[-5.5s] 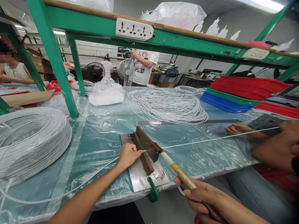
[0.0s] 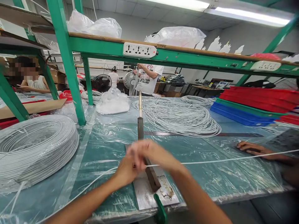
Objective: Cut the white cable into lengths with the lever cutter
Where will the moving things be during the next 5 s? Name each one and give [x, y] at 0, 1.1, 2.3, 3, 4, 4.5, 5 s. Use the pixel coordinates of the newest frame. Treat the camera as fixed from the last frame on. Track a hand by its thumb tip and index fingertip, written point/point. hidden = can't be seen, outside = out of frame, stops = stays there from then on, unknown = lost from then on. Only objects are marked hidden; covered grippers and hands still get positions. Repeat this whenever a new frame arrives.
cutter lever with brass-coloured handle: [141, 109] [189, 170] [184, 190] [145, 107] [141, 109] stops
white cable strand: [135, 166] [144, 163] [140, 160] [143, 178] [154, 169] [155, 154] [123, 167]
left hand: [145, 165]/[145, 172] [146, 162]/[140, 166] [147, 159]/[140, 164] [149, 173]/[149, 190] [144, 180]/[143, 177] [110, 156]/[108, 163] [95, 168]/[94, 168]
right hand: [132, 146]/[129, 153] [192, 167]/[179, 161] [192, 202]/[179, 182] [148, 92]/[143, 98] [206, 142]/[200, 152] unknown

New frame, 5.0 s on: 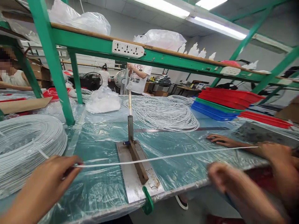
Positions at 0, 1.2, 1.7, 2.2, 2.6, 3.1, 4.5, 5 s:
cutter lever with brass-coloured handle: [130, 107] [130, 107] [130, 107] [129, 107] [138, 106] [170, 162] [163, 178] [159, 152]
white cable strand: [112, 164] [97, 176] [133, 165] [132, 162] [134, 162] [134, 160] [134, 160] [128, 160]
left hand: [83, 168]/[82, 168] [83, 175]/[85, 176] [137, 164]/[137, 167] [134, 162]/[133, 165] [135, 162]/[134, 165] [138, 159]/[132, 164] [135, 159]/[131, 162] [134, 157]/[128, 162]
right hand: [220, 173]/[211, 178] [93, 170]/[86, 188] outside [130, 98]/[126, 104] [147, 94]/[137, 101] [169, 158]/[161, 152] [158, 186]/[170, 197] unknown

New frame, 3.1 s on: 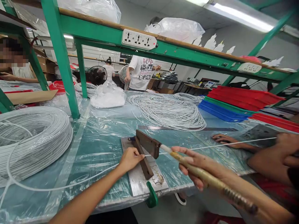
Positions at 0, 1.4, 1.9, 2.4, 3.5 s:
cutter lever with brass-coloured handle: [182, 161] [175, 176] [171, 147] [169, 120] [137, 103]
white cable strand: [140, 156] [140, 155] [134, 155] [133, 157] [137, 147]
left hand: [144, 155]/[138, 159] [141, 155]/[137, 158] [140, 153]/[134, 158] [139, 155]/[141, 158] [140, 135]/[139, 124]
right hand: [182, 156]/[171, 150] [167, 183]/[179, 195] unknown

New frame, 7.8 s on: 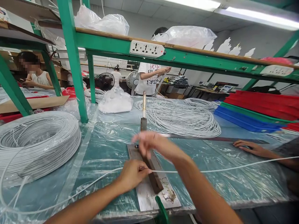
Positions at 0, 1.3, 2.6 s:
cutter lever with brass-coloured handle: [144, 109] [189, 188] [189, 154]
white cable strand: hidden [147, 164] [138, 166]
right hand: [139, 138]/[135, 145] [196, 199]/[183, 184] [211, 145]/[183, 146]

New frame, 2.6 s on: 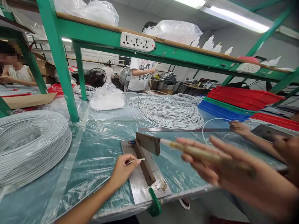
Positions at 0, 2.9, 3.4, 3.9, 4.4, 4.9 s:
cutter lever with brass-coloured handle: [180, 147] [137, 105] stops
white cable strand: [132, 162] [136, 166] [105, 176] [139, 173] [140, 163] [138, 162]
right hand: [200, 137]/[174, 139] [192, 154]/[182, 158] [104, 166]/[95, 175] [92, 179]/[88, 190] [137, 123]/[134, 126] [143, 91]/[140, 97]

